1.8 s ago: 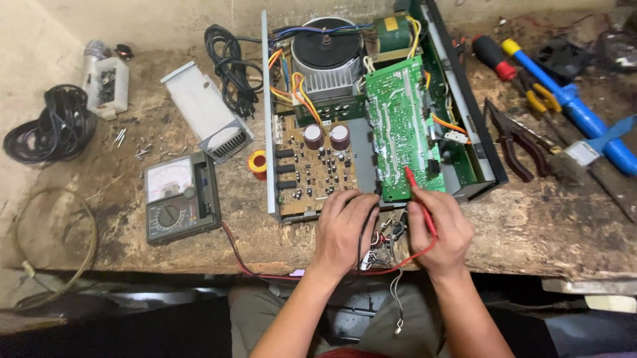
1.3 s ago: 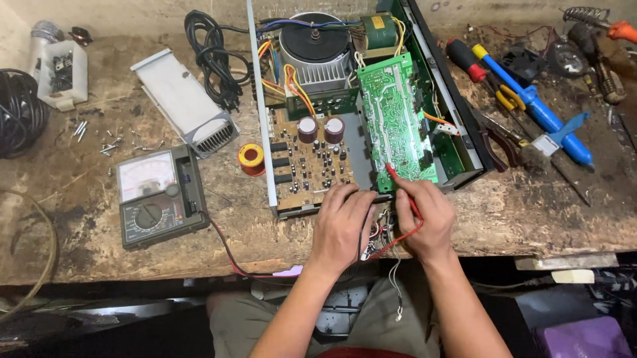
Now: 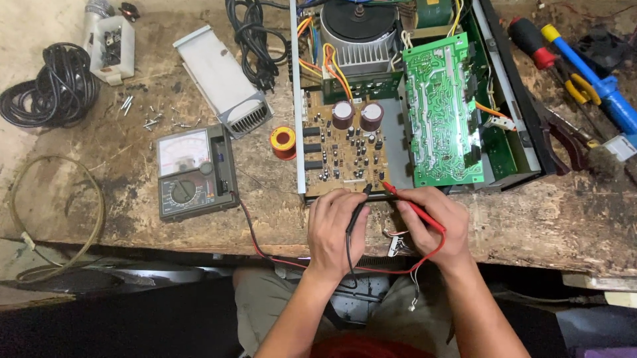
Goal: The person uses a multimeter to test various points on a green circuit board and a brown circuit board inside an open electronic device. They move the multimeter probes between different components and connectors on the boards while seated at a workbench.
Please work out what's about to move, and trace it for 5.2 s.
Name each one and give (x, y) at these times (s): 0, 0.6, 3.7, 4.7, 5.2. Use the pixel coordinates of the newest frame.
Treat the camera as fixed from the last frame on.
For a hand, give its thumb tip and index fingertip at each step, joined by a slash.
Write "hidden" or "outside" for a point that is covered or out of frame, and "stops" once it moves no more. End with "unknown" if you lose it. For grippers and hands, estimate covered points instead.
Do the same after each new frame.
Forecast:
black multimeter probe: (357, 210) (357, 211) (216, 316) hidden hidden
orange and black utility knife: hidden hidden (636, 32) (452, 180) (454, 168)
left hand: (368, 209)/(366, 197) (367, 207)/(367, 196) (220, 313)/(213, 301) (345, 202)/(292, 153) (346, 201)/(292, 154)
right hand: (399, 200)/(395, 197) (401, 200)/(395, 197) (616, 45)/outside (396, 186)/(383, 182) (398, 183)/(384, 179)

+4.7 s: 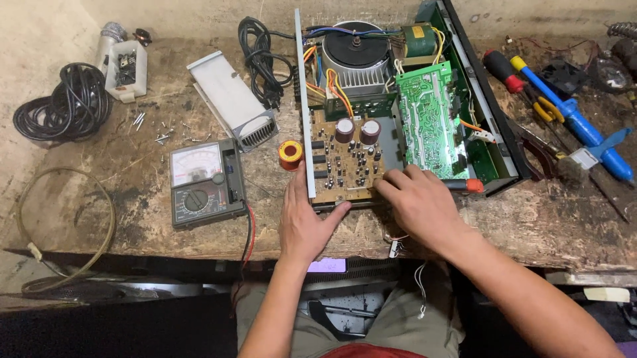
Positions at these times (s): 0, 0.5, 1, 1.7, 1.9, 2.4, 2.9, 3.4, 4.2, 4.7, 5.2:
orange and black utility knife: (444, 185) (445, 175) (446, 180) (429, 207) (427, 210) (429, 204) (447, 209) (443, 208) (440, 219) stops
right hand: (394, 192)/(383, 189) (396, 189)/(383, 186) (394, 195)/(384, 193) (381, 201)/(371, 197) (377, 212)/(367, 208) (383, 202)/(369, 198) (395, 200)/(386, 196) (394, 200)/(379, 196) stops

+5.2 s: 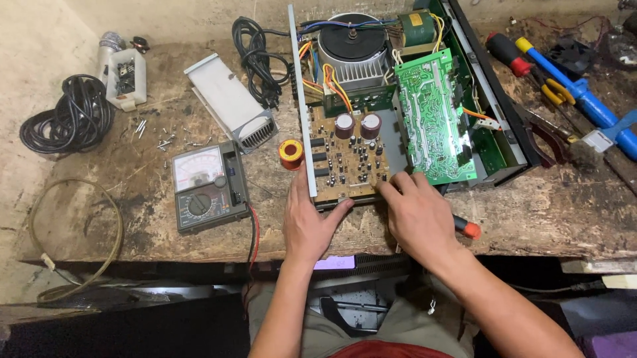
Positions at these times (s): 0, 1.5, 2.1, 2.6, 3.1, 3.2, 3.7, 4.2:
orange and black utility knife: (445, 216) (447, 217) (436, 207) (427, 168) (428, 163) (427, 164) (426, 158) (427, 154)
right hand: (393, 195)/(382, 190) (395, 199)/(382, 193) (384, 190)/(370, 190) (375, 176)/(359, 180) (373, 182)/(357, 178) (372, 180)/(356, 176) (374, 174)/(356, 173) (373, 173)/(355, 174)

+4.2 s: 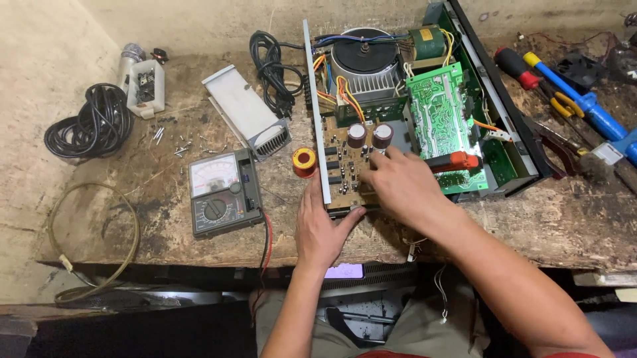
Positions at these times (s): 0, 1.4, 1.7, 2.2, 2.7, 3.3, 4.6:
orange and black utility knife: (439, 164) (438, 168) (439, 166) (439, 166) (440, 167) (526, 110) (566, 147)
left hand: (366, 211)/(315, 170) (365, 209)/(316, 170) (365, 210)/(316, 172) (366, 209)/(315, 170) (365, 212)/(315, 171) (366, 210)/(315, 174) (261, 287)/(229, 281)
right hand: (386, 182)/(367, 183) (385, 184)/(367, 182) (385, 183)/(367, 181) (390, 192)/(367, 183) (389, 186)/(367, 182) (539, 118)/(539, 104) (588, 125)/(597, 119)

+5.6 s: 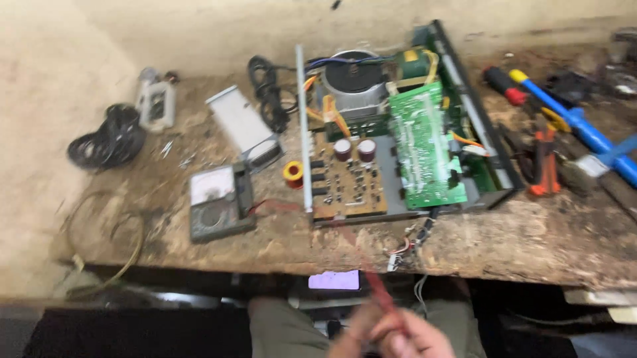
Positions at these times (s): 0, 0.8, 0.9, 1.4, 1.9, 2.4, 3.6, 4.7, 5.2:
red multimeter probe: hidden hidden outside (388, 336) (409, 333) (546, 184) (449, 191) stops
black multimeter probe: hidden (330, 326) (334, 341) (364, 341) (369, 321) outside (402, 173) (410, 176) (405, 179)
left hand: (336, 288)/(345, 289) (335, 334)/(350, 329) (346, 342)/(348, 347) (373, 349)/(383, 313) (367, 338)/(371, 313) outside (418, 168)/(419, 161) (420, 174)/(422, 166) (417, 173)/(421, 168)
right hand: (397, 331)/(378, 329) (396, 295)/(381, 292) (428, 287)/(417, 278) (450, 283)/(430, 270) (394, 330)/(383, 318) (558, 178)/(550, 176) (438, 179)/(436, 178) (444, 183)/(445, 184) (440, 180)/(438, 180)

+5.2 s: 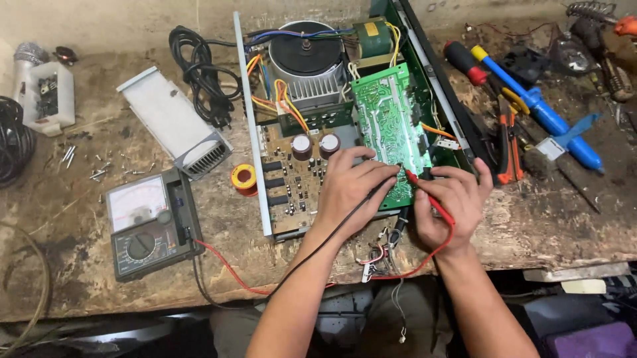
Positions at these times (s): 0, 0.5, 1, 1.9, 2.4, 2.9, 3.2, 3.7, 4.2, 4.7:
red multimeter probe: (431, 199) (429, 196) (429, 196) (432, 199) (433, 200) (433, 199) (434, 196) (424, 192) (422, 191) (420, 188)
left hand: (395, 178)/(399, 171) (399, 180)/(401, 173) (397, 180)/(399, 172) (399, 184)/(401, 173) (402, 182)/(402, 172) (404, 182)/(403, 171) (396, 170)/(393, 156) (393, 167)/(393, 155) (391, 166)/(394, 154) (388, 164)/(390, 153)
right hand: (420, 185)/(418, 184) (415, 184)/(415, 181) (415, 185)/(415, 184) (423, 186)/(422, 188) (422, 186)/(421, 185) (419, 189)/(422, 186) (419, 190)/(426, 185) (411, 189)/(417, 179) (409, 186)/(412, 176) (406, 182)/(409, 175)

